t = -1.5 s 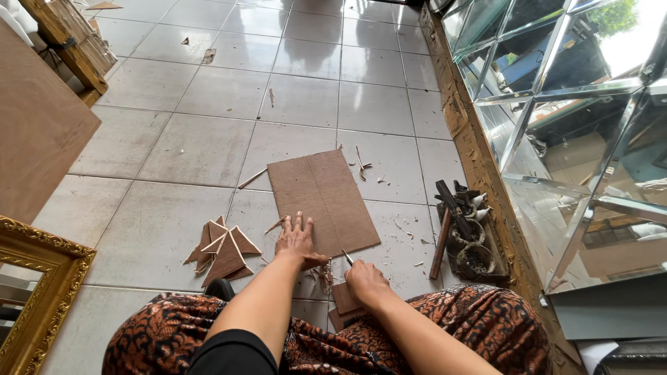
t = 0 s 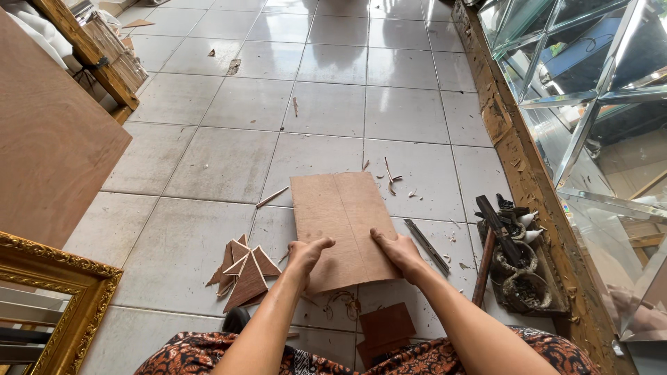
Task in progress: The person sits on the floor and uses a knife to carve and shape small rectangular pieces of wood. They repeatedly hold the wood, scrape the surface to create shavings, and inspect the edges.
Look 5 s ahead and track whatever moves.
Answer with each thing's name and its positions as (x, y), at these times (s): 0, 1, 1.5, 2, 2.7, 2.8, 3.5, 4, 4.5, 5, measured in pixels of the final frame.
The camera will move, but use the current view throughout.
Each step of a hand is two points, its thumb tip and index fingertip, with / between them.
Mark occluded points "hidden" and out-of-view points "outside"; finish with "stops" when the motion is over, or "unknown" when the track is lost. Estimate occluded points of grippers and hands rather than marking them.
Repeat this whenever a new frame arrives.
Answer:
utility knife: (427, 247) (427, 247) (427, 247) (427, 247) (427, 247) (427, 247) hidden hidden hidden (398, 242)
brown plywood piece: (343, 229) (353, 218) (394, 200) (297, 201) (249, 227) (271, 219) (384, 188) (331, 226) (323, 250) (300, 229)
rectangular plywood panel: hidden hidden (302, 218) (206, 232) (134, 358) stops
left hand: (337, 244)/(301, 247) (313, 238)/(312, 234) (290, 222)/(287, 246) (180, 231)/(161, 238) (129, 319)/(113, 310) (168, 277)/(163, 265) (291, 271)/(277, 261) (281, 245)/(272, 214) (319, 276)/(315, 242) (306, 258)/(295, 217)
right hand: (365, 230)/(380, 243) (378, 236)/(385, 233) (409, 212)/(420, 220) (308, 210)/(309, 216) (261, 233)/(269, 233) (285, 223)/(291, 225) (397, 199)/(400, 204) (358, 215)/(362, 217) (398, 221)/(400, 206) (397, 256)/(402, 245)

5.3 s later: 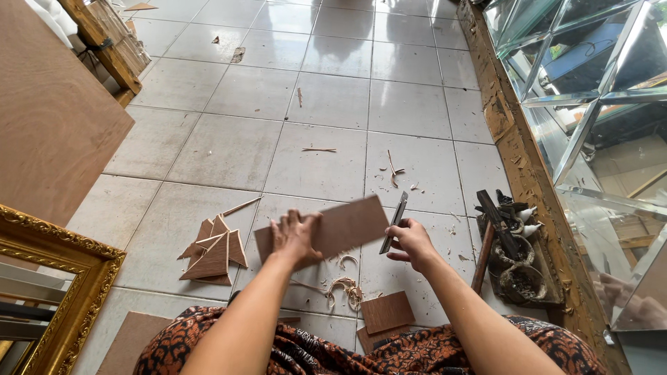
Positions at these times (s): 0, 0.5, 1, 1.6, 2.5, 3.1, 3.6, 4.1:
utility knife: (394, 223) (386, 229) (353, 217) (341, 214) (359, 255) (396, 252) stops
brown plywood piece: (322, 232) (316, 233) (319, 237) (319, 238) (321, 239) (316, 235) (342, 206) (309, 214)
left hand: (319, 256)/(318, 215) (329, 260)/(333, 231) (329, 256)/(327, 230) (331, 255)/(326, 228) (333, 255)/(327, 225) (291, 244)/(256, 238) (294, 215)/(282, 210) (292, 223)/(271, 228)
right hand: (386, 231)/(393, 227) (379, 236)/(381, 230) (359, 233)/(360, 227) (347, 229)/(351, 228) (360, 267)/(371, 271) (381, 224)/(388, 216) (385, 211)/(397, 199) (411, 199)/(427, 202)

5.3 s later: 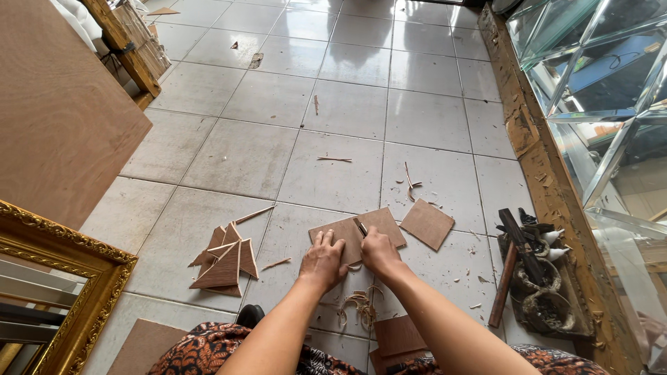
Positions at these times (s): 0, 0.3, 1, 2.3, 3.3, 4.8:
utility knife: (362, 228) (354, 222) (352, 225) (441, 330) stops
brown plywood piece: (355, 239) (355, 238) (355, 238) (351, 244) (365, 230) (397, 243)
left hand: (346, 268)/(342, 245) (347, 269)/(343, 242) (350, 268)/(344, 244) (327, 251)/(297, 256) (333, 244)/(322, 233) (360, 226)/(338, 232)
right hand: (367, 242)/(370, 237) (362, 239)/(365, 234) (358, 238)/(363, 239) (380, 236)/(401, 231) (392, 238)/(403, 233) (408, 237)/(408, 242)

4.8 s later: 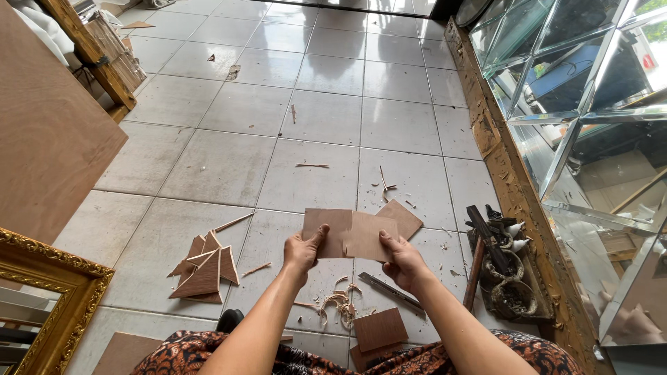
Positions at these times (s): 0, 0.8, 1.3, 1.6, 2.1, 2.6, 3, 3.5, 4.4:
brown plywood piece: (371, 236) (408, 217) (354, 224) (333, 219) (340, 223) (347, 230) stops
chipped plywood square: (326, 232) (298, 238) (291, 231) stops
left hand: (334, 221)/(315, 230) (300, 235)/(286, 246) (352, 237)/(356, 234) (322, 238)/(344, 208) (331, 242)/(349, 211) (341, 246)/(362, 220) (342, 245)/(359, 217) (339, 248)/(357, 219) (344, 253)/(353, 219)
right hand: (380, 230)/(381, 235) (422, 214)/(422, 221) (353, 239)/(354, 250) (378, 213)/(354, 234) (368, 222)/(370, 241) (378, 218)/(371, 244) (373, 216)/(368, 243) (373, 221)/(368, 241) (372, 220)/(370, 246)

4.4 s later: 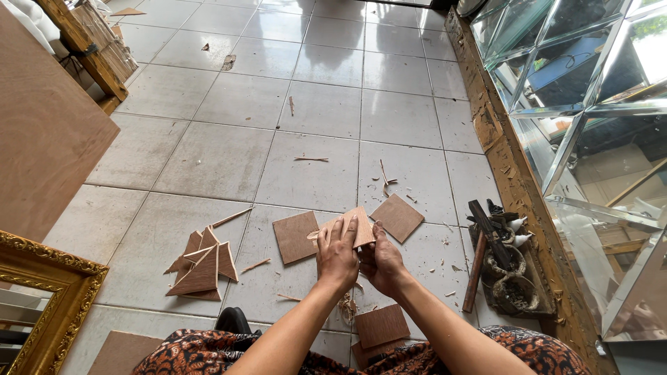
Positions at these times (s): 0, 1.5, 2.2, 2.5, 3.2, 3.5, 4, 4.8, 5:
utility knife: (397, 289) (397, 289) (397, 289) (387, 284) (393, 249) (376, 238) (345, 208) (332, 204) (331, 205)
brown plywood piece: (348, 229) (359, 261) (327, 232) (327, 217) (350, 243) (353, 241) (341, 230) stops
left hand: (345, 251)/(354, 217) (362, 221)/(351, 251) (320, 238)/(307, 234) (318, 233)/(314, 221) (333, 246)/(326, 227) (330, 254)/(340, 244) (329, 256)/(336, 244) (332, 256)/(333, 249) (336, 256)/(333, 249)
right hand: (374, 217)/(372, 245) (375, 224)/(367, 226) (380, 235)/(393, 230) (394, 296)/(390, 281) (378, 249)/(377, 247) (370, 254)/(366, 253) (348, 232)/(352, 235) (338, 233)/(344, 226) (340, 229)/(342, 229)

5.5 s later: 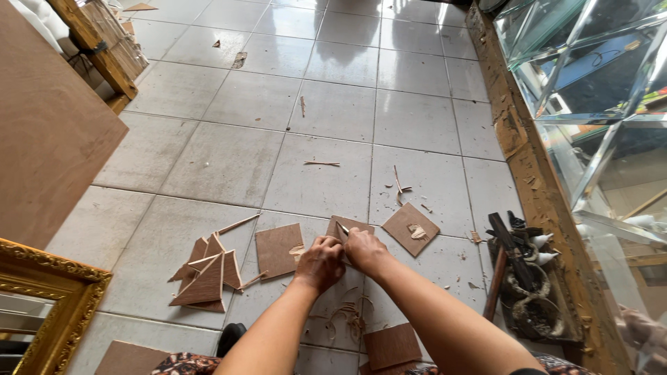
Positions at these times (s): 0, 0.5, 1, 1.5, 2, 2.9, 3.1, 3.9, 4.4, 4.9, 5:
utility knife: (344, 230) (363, 264) (374, 288) (394, 258) (369, 245) (337, 228) (338, 227) (340, 228) (343, 239) (357, 277) (358, 284)
left hand: (342, 264)/(340, 257) (339, 261)/(336, 258) (336, 255)/(335, 254) (348, 249)/(367, 241) (320, 220)/(329, 218) (335, 266)/(333, 255) (336, 267)/(333, 255) (338, 266)/(335, 255) (337, 262)/(329, 256) stops
right hand: (353, 239)/(356, 243) (367, 277)/(376, 280) (383, 299)/(384, 307) (396, 273)/(389, 281) (375, 259)/(371, 269) (340, 245)/(345, 241) (341, 244)/(347, 241) (345, 247)/(350, 242) (346, 255)/(354, 256) (358, 290)/(366, 294) (359, 296)/(367, 299)

